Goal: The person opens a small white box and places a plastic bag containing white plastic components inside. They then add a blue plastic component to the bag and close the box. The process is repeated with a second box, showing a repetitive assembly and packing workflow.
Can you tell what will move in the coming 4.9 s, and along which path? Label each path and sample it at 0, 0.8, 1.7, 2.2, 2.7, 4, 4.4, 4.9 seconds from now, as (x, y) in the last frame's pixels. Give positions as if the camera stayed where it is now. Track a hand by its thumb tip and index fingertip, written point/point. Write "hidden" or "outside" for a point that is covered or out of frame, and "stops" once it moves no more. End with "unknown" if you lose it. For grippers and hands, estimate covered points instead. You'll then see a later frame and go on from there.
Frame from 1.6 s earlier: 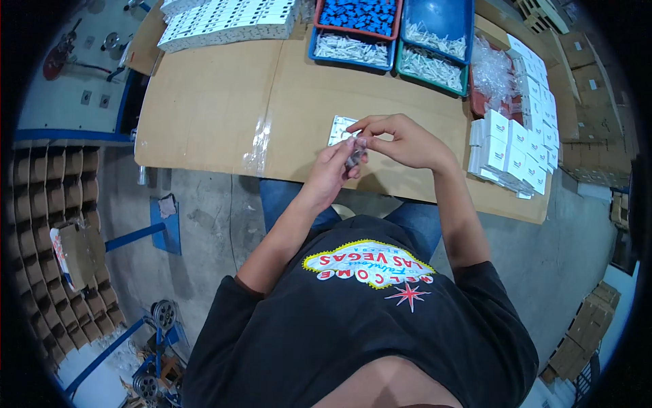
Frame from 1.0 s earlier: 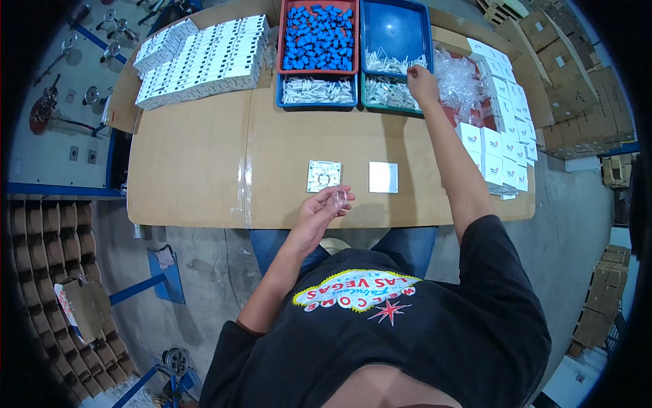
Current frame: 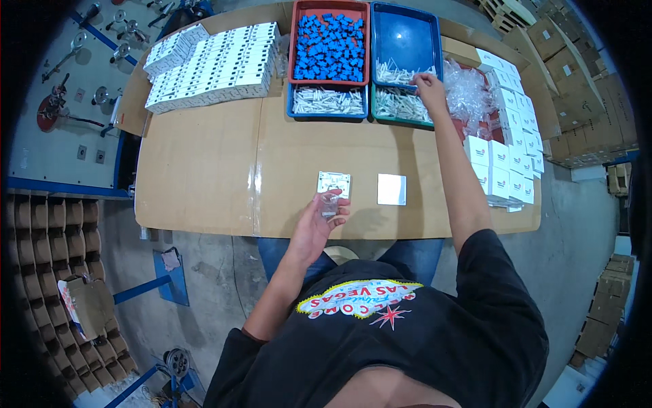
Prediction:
small clear plastic bag: (328, 205) (344, 202) (343, 208) (348, 209) (346, 207) (337, 205) (336, 199) (344, 196)
small white plastic wall plug: (414, 81) (348, 191) (343, 212) (348, 215) (346, 214) (335, 212) (334, 206) (341, 205)
small white plastic wall plug: hidden hidden hidden hidden hidden hidden (408, 94) (350, 183)
left hand: (316, 194)/(340, 191) (331, 191)/(354, 191) (332, 191)/(353, 192) (335, 193)/(358, 193) (337, 193)/(356, 193) (329, 195)/(347, 192) (325, 188)/(346, 185) (331, 189)/(350, 185)
right hand: (414, 77)/(413, 77) (358, 191)/(357, 184) (348, 205)/(349, 205) (349, 206)/(354, 206) (350, 194)/(347, 198) (392, 96)/(394, 91) (406, 94)/(411, 93) (355, 181)/(357, 175)

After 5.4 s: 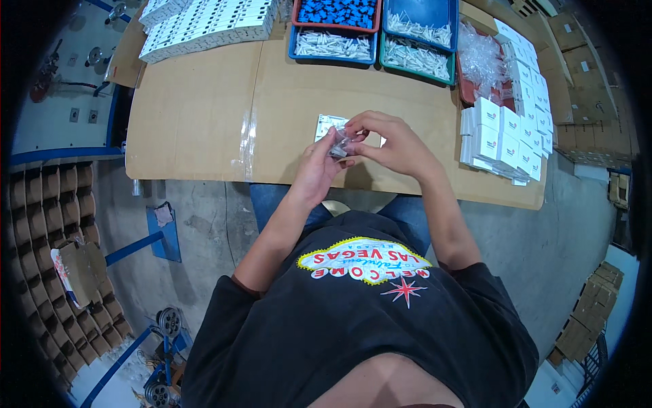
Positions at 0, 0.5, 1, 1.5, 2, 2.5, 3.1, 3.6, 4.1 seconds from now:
small clear plastic bag: (340, 145) (346, 139) (346, 144) (346, 139) (347, 141) (347, 146) (349, 150) (352, 162) (344, 165)
left hand: (330, 129)/(351, 130) (340, 133)/(347, 132) (337, 132)/(344, 132) (337, 133)/(340, 128) (338, 134)/(341, 131) (342, 138)/(344, 134) (346, 140)/(347, 135) (344, 153)/(348, 153) (337, 169)/(337, 150)
right hand: (356, 142)/(355, 135) (360, 141)/(361, 131) (356, 137)/(355, 133) (357, 134)/(356, 130) (357, 137)/(356, 133) (354, 139)/(354, 137) (356, 140)/(355, 138) (355, 157)/(357, 158) (357, 161)/(355, 156)

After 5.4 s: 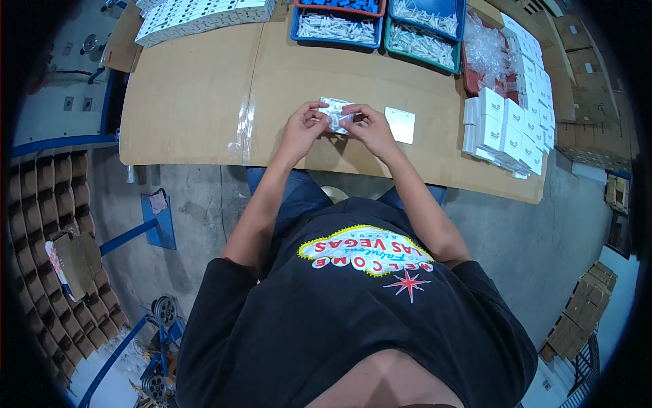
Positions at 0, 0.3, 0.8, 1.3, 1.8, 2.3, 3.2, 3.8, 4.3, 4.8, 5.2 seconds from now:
left hand: (328, 119)/(330, 113) (333, 125)/(336, 115) (333, 128)/(335, 118) (325, 120)/(328, 110) (326, 118)/(329, 110) (325, 120)/(326, 113) (332, 136)/(321, 104) stops
right hand: (342, 123)/(343, 113) (343, 126)/(341, 118) (347, 127)/(344, 119) (345, 121)/(346, 115) (346, 125)/(347, 122) (345, 124)/(346, 120) (352, 130)/(351, 120) (376, 74)/(375, 68) outside outside outside

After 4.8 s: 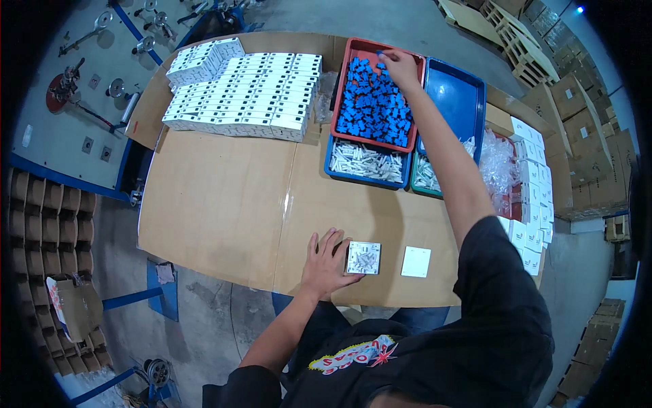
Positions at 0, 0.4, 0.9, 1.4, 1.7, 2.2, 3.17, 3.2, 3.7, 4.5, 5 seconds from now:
blue plastic component: (381, 54) (387, 103) (390, 225) (386, 248) (381, 247) (378, 252) (375, 240) (373, 240) (357, 249) (350, 245) (350, 243)
right hand: (380, 58)/(380, 55) (400, 104)/(389, 102) (403, 219)/(384, 206) (399, 235)/(384, 235) (395, 236)/(381, 238) (392, 248)/(380, 242) (385, 238)/(372, 236) (385, 238)/(371, 237) (361, 252)/(361, 241) (354, 249)/(353, 238) (368, 261)/(368, 242)

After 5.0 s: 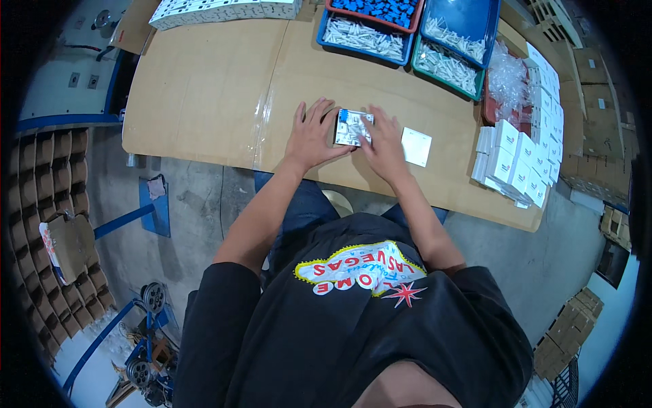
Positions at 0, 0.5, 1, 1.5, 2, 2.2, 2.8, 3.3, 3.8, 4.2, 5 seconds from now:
small clear plastic bag: (354, 130) (354, 130) (341, 143) (351, 150) (364, 159) hidden hidden hidden hidden hidden hidden
white square box base: (354, 129) (352, 126) (338, 138) (351, 146) (364, 154) (363, 154) (363, 154) (373, 158) (370, 162) (372, 151) (381, 167)
white square lid with logo: (415, 147) (414, 150) (426, 152) (421, 159) (401, 162) (388, 167) (381, 166) (378, 164) (375, 166) (376, 153) (391, 167)
blue plastic component: (342, 116) (342, 116) (346, 126) (366, 139) (378, 147) hidden hidden hidden hidden hidden hidden
left hand: (349, 148)/(338, 109) (349, 146)/(337, 107) (324, 131)/(346, 123) (330, 128)/(367, 131) (349, 133)/(378, 139) (358, 135)/(384, 145) (361, 136)/(385, 143) (360, 137)/(383, 141) (359, 141)/(380, 149) (354, 132)/(378, 128) (379, 181)/(381, 157)
right hand: (363, 140)/(363, 119) (412, 168)/(420, 146) (438, 150)/(435, 148) (432, 141)/(407, 141) (381, 172)/(395, 136) (371, 181)/(380, 143) (367, 183)/(374, 146) (366, 185)/(371, 146) (366, 192)/(366, 152) (368, 173)/(390, 128) (390, 182)/(395, 162)

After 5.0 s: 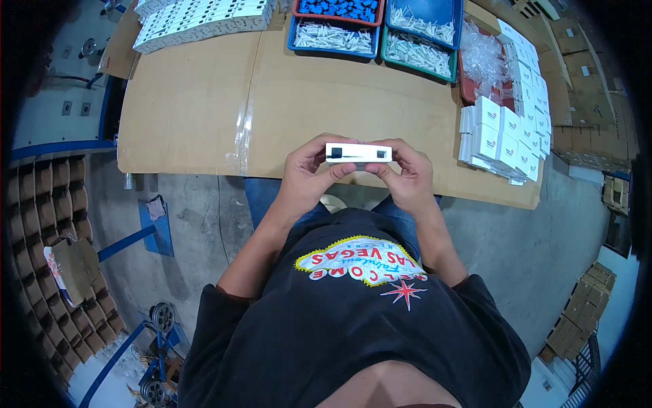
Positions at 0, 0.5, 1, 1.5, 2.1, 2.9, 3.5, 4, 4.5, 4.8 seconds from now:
white square box base: (359, 156) (359, 137) (369, 133) (371, 125) (263, 17) outside outside outside outside outside
white square lid with logo: (359, 148) (359, 157) (376, 134) (377, 116) (250, 3) outside outside outside outside outside
left hand: (354, 167)/(353, 143) (344, 140)/(350, 131) (354, 150)/(361, 128) (270, 123)/(267, 113) (251, 115)/(240, 106) (261, 117)/(243, 106) (264, 116)/(245, 106) (265, 118)/(244, 107) (261, 117)/(242, 107) (256, 114)/(239, 105)
right hand: (366, 167)/(369, 147) (372, 147)/(370, 134) (358, 152)/(377, 117) (370, 134)/(377, 118) (292, 35)/(299, 23) outside outside outside (229, 64)/(230, 65) (320, 148)/(319, 146)

